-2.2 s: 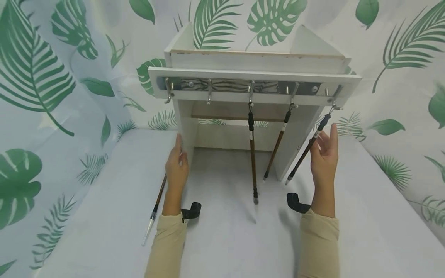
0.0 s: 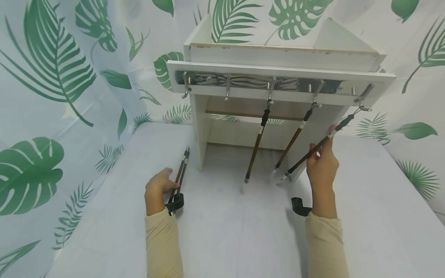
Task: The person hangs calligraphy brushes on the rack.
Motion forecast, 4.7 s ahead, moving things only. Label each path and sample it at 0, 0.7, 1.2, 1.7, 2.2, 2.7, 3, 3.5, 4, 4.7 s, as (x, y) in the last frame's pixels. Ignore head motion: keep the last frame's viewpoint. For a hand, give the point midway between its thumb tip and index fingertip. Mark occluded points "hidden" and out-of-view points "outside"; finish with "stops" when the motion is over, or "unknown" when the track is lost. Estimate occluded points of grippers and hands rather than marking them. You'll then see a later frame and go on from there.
brown calligraphy brush with black ends: (178, 178) (169, 168) (167, 157) (169, 145) (173, 141) (175, 140) (176, 140) (177, 140) (178, 140) (182, 139)
left hand: (183, 177) (175, 165) (176, 153) (179, 148) (182, 147) (183, 149) (183, 149) (183, 149) (185, 148) (190, 145)

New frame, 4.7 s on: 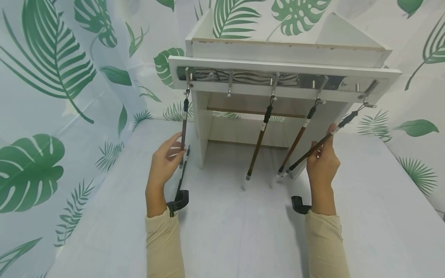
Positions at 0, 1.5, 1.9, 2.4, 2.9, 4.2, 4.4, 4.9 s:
brown calligraphy brush with black ends: (184, 136) (193, 132) stops
brown calligraphy brush with black ends: (182, 175) (182, 175) (182, 175) (181, 176) (182, 175) (199, 136) hidden hidden
left hand: (191, 142) (203, 160) (192, 168) (194, 172) (191, 171) (190, 140) (201, 144) (208, 147)

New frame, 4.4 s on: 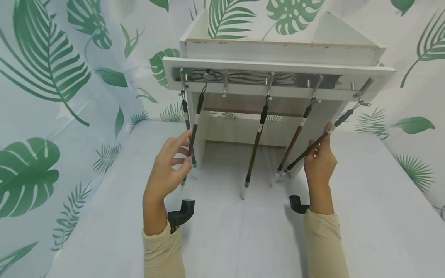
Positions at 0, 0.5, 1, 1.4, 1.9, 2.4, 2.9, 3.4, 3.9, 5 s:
brown calligraphy brush with black ends: (193, 138) (201, 139) (202, 141) (202, 139) (204, 138) (206, 139) (204, 138) (208, 137) (210, 142) (214, 141)
left hand: (197, 145) (205, 148) (206, 147) (207, 146) (209, 146) (209, 146) (207, 145) (209, 145) (212, 148) (223, 143)

